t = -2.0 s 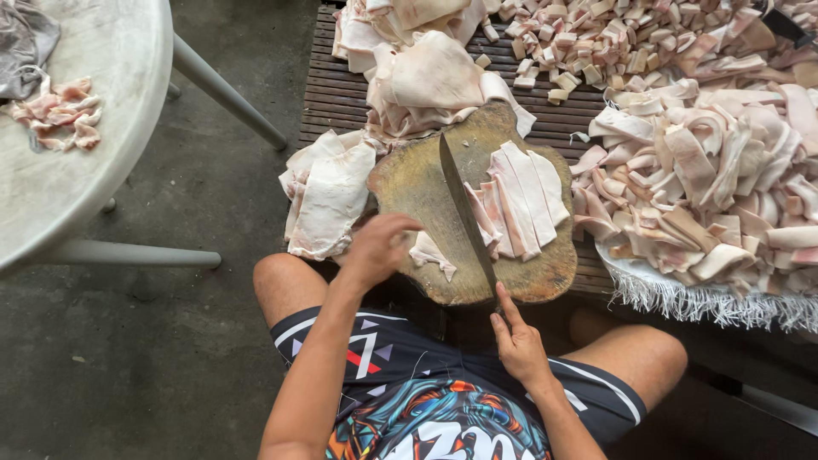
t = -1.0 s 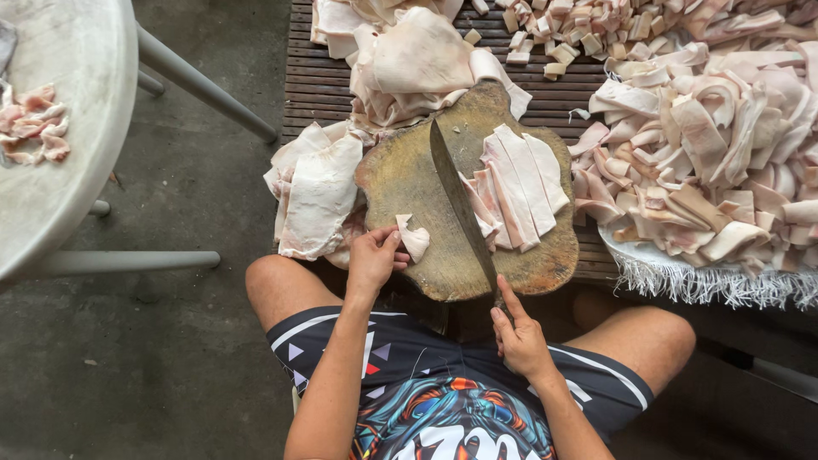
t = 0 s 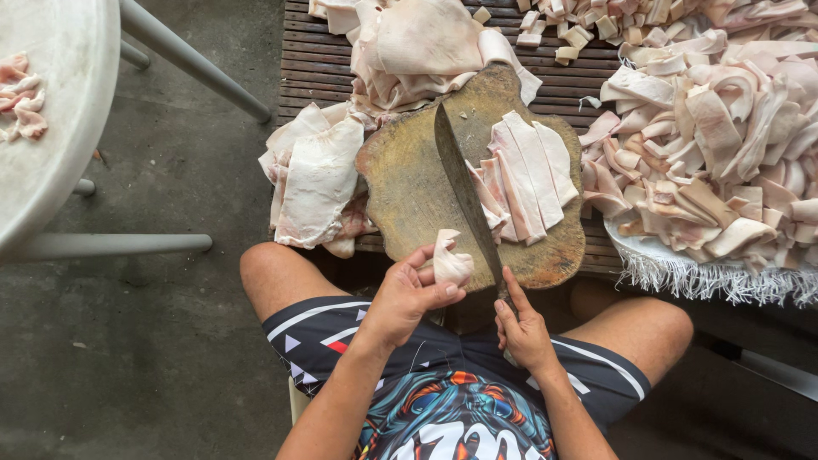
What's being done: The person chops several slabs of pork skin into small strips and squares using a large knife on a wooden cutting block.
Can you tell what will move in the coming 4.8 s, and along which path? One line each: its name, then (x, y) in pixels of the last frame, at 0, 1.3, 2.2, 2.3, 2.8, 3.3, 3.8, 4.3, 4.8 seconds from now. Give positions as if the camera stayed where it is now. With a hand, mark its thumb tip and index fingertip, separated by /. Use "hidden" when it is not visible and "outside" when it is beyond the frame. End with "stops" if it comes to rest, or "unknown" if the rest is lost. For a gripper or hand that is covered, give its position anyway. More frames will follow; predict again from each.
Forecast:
large knife: (470, 207) (442, 207) (421, 212) (421, 223) (442, 225) (432, 217) (499, 220) (483, 220) (468, 219)
small pork skin scrap: (450, 261) (430, 249) (434, 240) (437, 254) (430, 258) (434, 253) (415, 250) (427, 250) (435, 249)
left hand: (454, 288)/(453, 244) (418, 237)/(417, 239) (424, 241)/(416, 235) (429, 241)/(417, 233) (417, 252)/(402, 235) (435, 263)/(418, 254) (425, 255)/(415, 234) (410, 253)/(408, 235) (434, 262)/(424, 240)
right hand: (498, 307)/(506, 268) (476, 315)/(481, 278) (468, 317)/(462, 283) (465, 315)/(461, 280) (482, 326)/(484, 288) (476, 333)/(478, 297) (508, 333)/(521, 294) (502, 333)/(509, 293) (493, 326)/(498, 288)

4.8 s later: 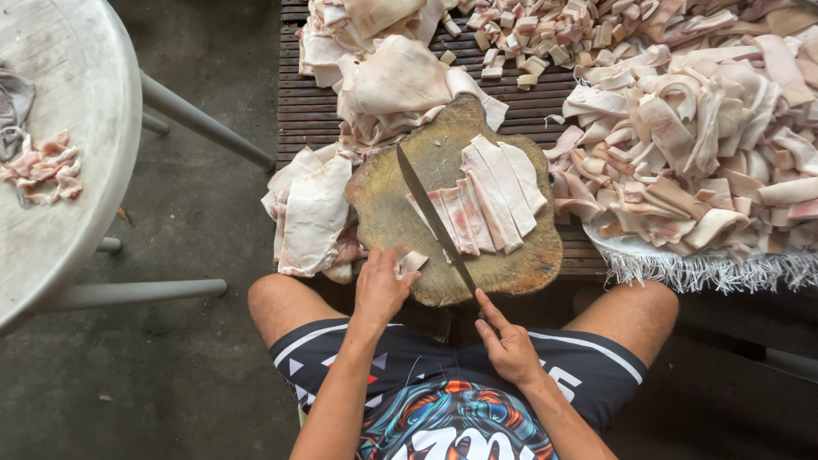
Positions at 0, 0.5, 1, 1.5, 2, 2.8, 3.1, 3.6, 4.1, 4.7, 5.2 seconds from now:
large knife: (440, 230) (458, 223) (407, 243) (429, 224) (390, 243) (392, 232) (385, 204) (411, 222) (403, 225) (394, 195) (377, 208)
small pork skin scrap: (412, 262) (412, 265) (397, 270) (408, 257) (409, 263) (407, 258) (404, 258) (396, 263) (403, 256) (403, 251) (400, 248)
left hand: (414, 275)/(401, 255) (414, 274)/(399, 261) (397, 271)/(396, 264) (400, 271)/(396, 261) (392, 274)/(394, 261) (393, 276)/(393, 267) (387, 273)/(389, 265) (384, 273)/(388, 266) (385, 269)/(391, 256) (378, 264)/(380, 261) (378, 263)/(381, 268)
right hand: (478, 328)/(478, 291) (489, 320)/(492, 281) (457, 328)/(453, 295) (471, 321)/(471, 284) (451, 332)/(439, 301) (448, 327)/(439, 290) (461, 345)/(463, 314) (461, 320)/(455, 285) (457, 324)/(451, 287) (461, 342)/(463, 314) (456, 340)/(453, 304)

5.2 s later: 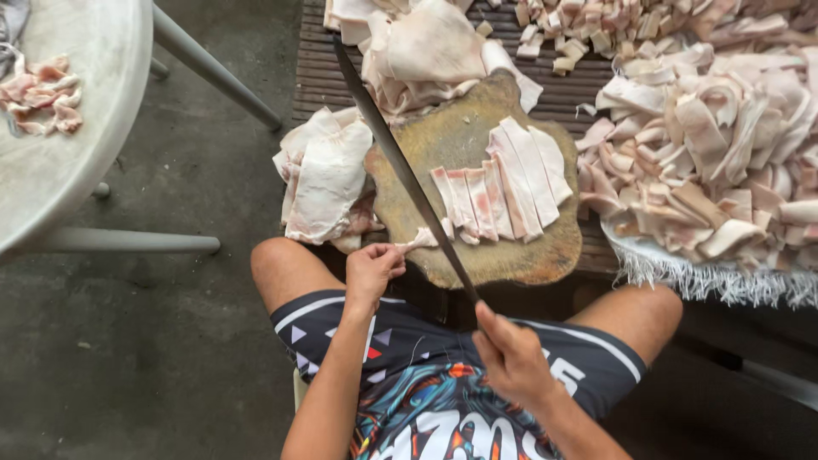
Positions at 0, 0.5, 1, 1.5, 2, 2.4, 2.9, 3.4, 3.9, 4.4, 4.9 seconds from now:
large knife: (417, 194) (455, 226) (549, 222) (607, 227) (614, 222) (621, 217) (616, 217) (751, 215) (565, 215) (563, 200) (570, 200)
bunch of pork skin strips: (509, 185) (509, 185) (509, 185) (548, 195) (540, 206) (532, 200) (514, 191) (762, 67) hidden hidden hidden
pork skin slab: (427, 43) (427, 43) (427, 43) (427, 43) (427, 43) (427, 43) (427, 43) (427, 43) (463, 58) (463, 46) (483, 201)
left hand: (400, 250)/(401, 255) (410, 243)/(401, 245) (462, 247)/(450, 240) (583, 206)/(504, 172) (511, 221)/(498, 192) (504, 222)/(498, 196) (486, 206)/(481, 187) (674, 149)/(647, 115) (439, 108)/(439, 71) (438, 65)/(448, 56) (436, 258)/(442, 252)
right hand: (476, 338)/(481, 303) (489, 329)/(493, 292) (537, 325)/(557, 293) (563, 318)/(593, 292) (572, 318)/(604, 293) (573, 321)/(607, 296) (572, 318)/(604, 292) (626, 331)/(679, 319) (566, 293)/(579, 264) (556, 275)/(573, 248) (560, 273)/(578, 244)

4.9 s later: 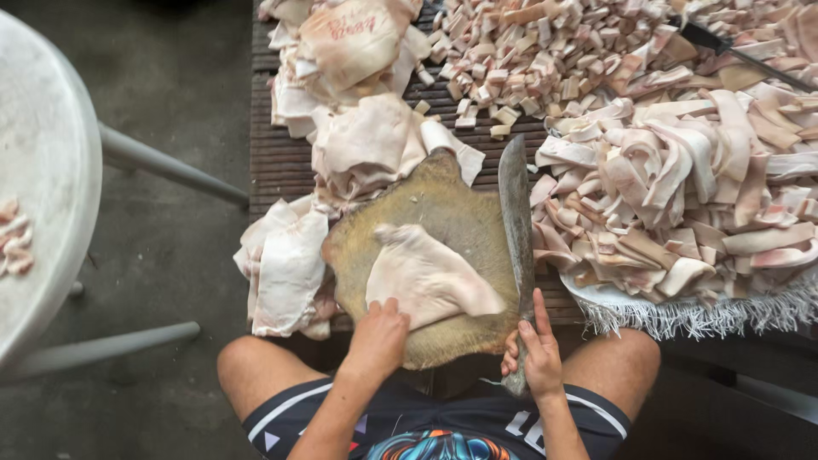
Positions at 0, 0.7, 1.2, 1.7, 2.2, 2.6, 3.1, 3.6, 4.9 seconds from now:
large knife: (520, 249) (527, 256) (525, 251) (525, 246) (524, 240) (526, 240) (525, 245) (532, 261) (525, 256)
pork skin slab: (426, 277) (410, 263) (395, 301) (402, 315) (409, 305) (411, 302) (387, 310) (409, 347) (439, 307)
left hand: (393, 336)/(398, 328) (418, 249)/(426, 249) (422, 350)/(438, 319) (439, 265)/(410, 229) (421, 232)/(418, 234) (397, 220)/(403, 217) (432, 294)/(411, 263) (412, 281)/(409, 269) (391, 319)/(388, 285)

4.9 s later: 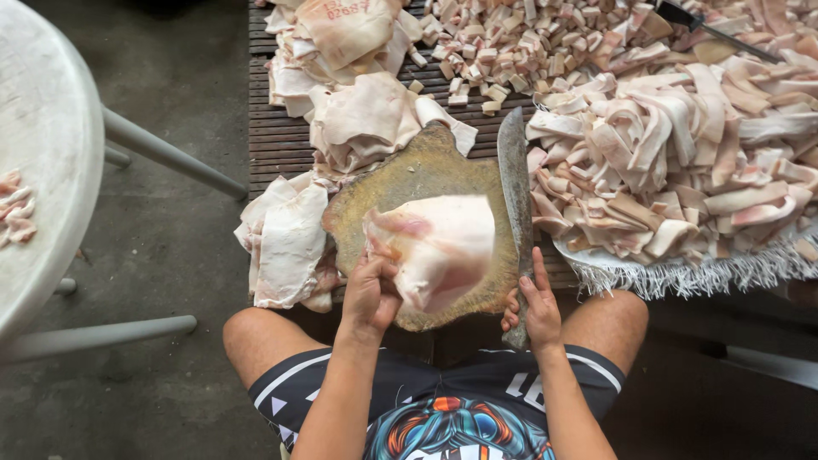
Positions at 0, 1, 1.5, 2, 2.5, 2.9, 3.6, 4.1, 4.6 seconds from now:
large knife: (518, 215) (423, 245) (472, 227) (438, 245) (409, 250) (556, 179) (422, 240) (411, 256) (466, 235)
pork skin slab: (438, 248) (411, 249) (418, 248) (414, 248) (425, 248) (430, 254) (434, 243) (434, 243) (481, 216)
triangular pork skin offcut: hidden hidden hidden hidden hidden hidden (375, 263) (340, 268) (419, 280)
left hand: (394, 268)/(390, 239) (363, 261)/(351, 258) (371, 265)/(373, 261) (385, 258)/(356, 250) (374, 258)/(373, 254) (375, 263)/(374, 253) (343, 249)/(347, 242) (313, 246)/(314, 235) (416, 265)/(399, 242)
right hand: (524, 284)/(537, 250) (464, 337)/(464, 300) (511, 310)/(509, 277) (478, 341)/(480, 305) (451, 339)/(449, 302) (491, 369)/(484, 357) (468, 351)/(467, 313) (465, 348)/(459, 314) (496, 311)/(498, 275)

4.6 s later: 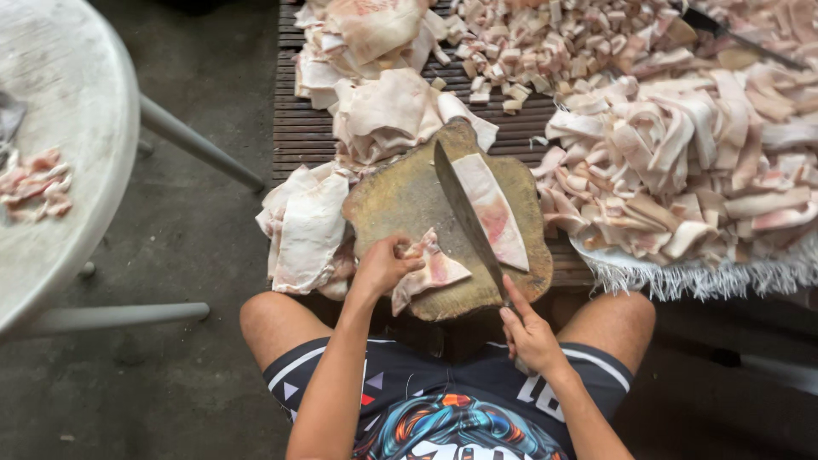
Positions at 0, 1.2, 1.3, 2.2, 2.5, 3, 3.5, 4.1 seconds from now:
large knife: (474, 233) (420, 233) (422, 224) (478, 182) (421, 249) (425, 255) (415, 250) (401, 257)
pork skin slab: (491, 212) (467, 199) stops
triangular pork skin offcut: (429, 270) (418, 245) (417, 252) (430, 236) stops
small pinkish pork trimming: hidden hidden hidden hidden (409, 253) (398, 259) (391, 252) (389, 255)
left hand: (425, 260)/(408, 237) (400, 254)/(379, 239) (398, 253)/(375, 241) (378, 263)/(375, 258) (384, 262)/(382, 261) (395, 259)/(395, 257) (386, 250)/(387, 254) (388, 252)/(387, 252)
right hand: (502, 309)/(505, 273) (456, 326)/(455, 289) (468, 326)/(467, 285) (503, 348)/(519, 313) (454, 328)/(453, 292) (465, 333)/(463, 299) (460, 342)/(456, 304) (464, 358)/(455, 323)

